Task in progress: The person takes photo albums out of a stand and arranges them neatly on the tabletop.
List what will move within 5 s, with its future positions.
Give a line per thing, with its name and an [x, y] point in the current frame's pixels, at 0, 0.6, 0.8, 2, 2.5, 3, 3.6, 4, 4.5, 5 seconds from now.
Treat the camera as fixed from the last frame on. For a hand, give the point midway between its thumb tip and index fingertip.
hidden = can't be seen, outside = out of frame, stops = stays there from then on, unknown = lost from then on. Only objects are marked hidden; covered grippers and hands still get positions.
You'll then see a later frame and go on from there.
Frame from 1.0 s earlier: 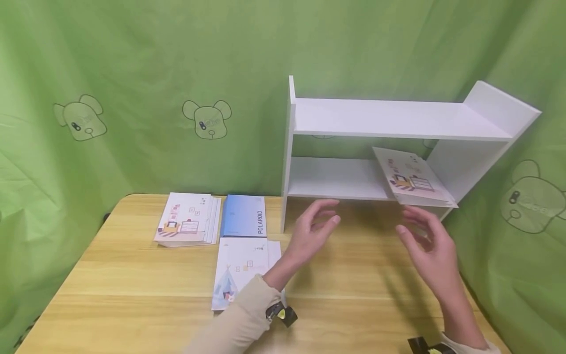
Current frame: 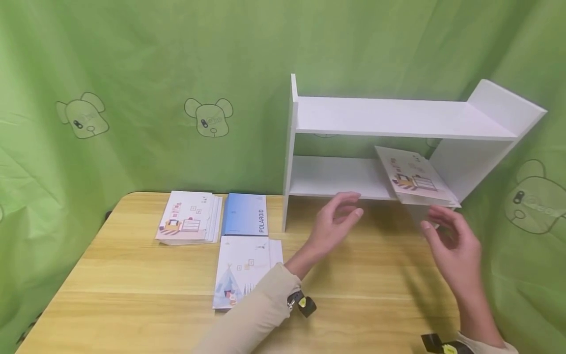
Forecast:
left hand: [373, 203] [382, 199] [388, 198] [407, 187] [413, 188] [413, 189] [410, 193] [408, 194] stops
right hand: [439, 216] [451, 213] [458, 212] [469, 204] [466, 199] [461, 196] [459, 201] [455, 199] [453, 204] [451, 199]

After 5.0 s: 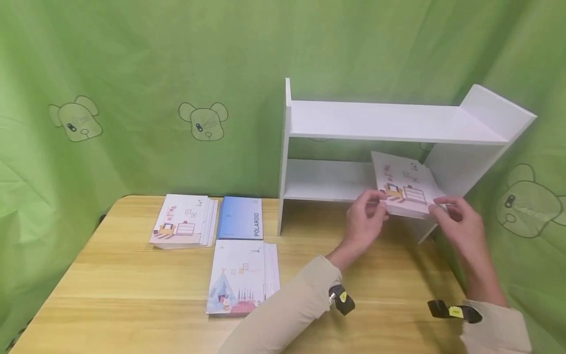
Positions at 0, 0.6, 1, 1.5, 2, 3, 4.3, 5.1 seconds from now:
white photo album with room illustration: [407, 184] [410, 183] [412, 188] [411, 193] [412, 199] [410, 208] [414, 225] [406, 232]
left hand: [398, 200] [398, 200] [399, 203] [400, 209] [399, 215] [397, 229] [398, 247] [391, 256]
right hand: [444, 203] [444, 205] [445, 209] [448, 215] [448, 223] [447, 233] [452, 250] [443, 257]

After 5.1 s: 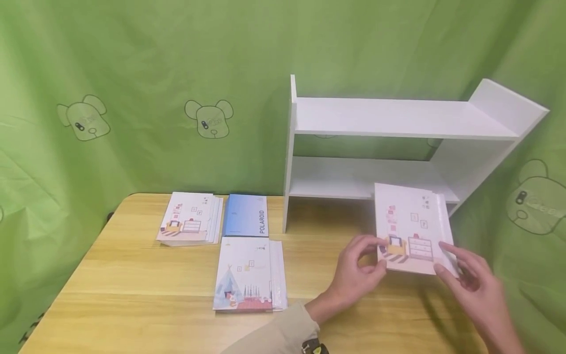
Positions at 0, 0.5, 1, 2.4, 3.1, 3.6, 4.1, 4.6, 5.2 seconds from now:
white photo album with room illustration: [413, 229] [411, 234] [411, 242] [382, 248] [366, 249] [353, 250] [341, 250] [330, 252] [324, 259]
left hand: [398, 253] [395, 258] [396, 266] [372, 272] [356, 271] [344, 273] [331, 273] [321, 273] [316, 277]
right hand: [452, 255] [450, 262] [451, 269] [423, 270] [404, 268] [392, 268] [376, 268] [365, 267] [358, 272]

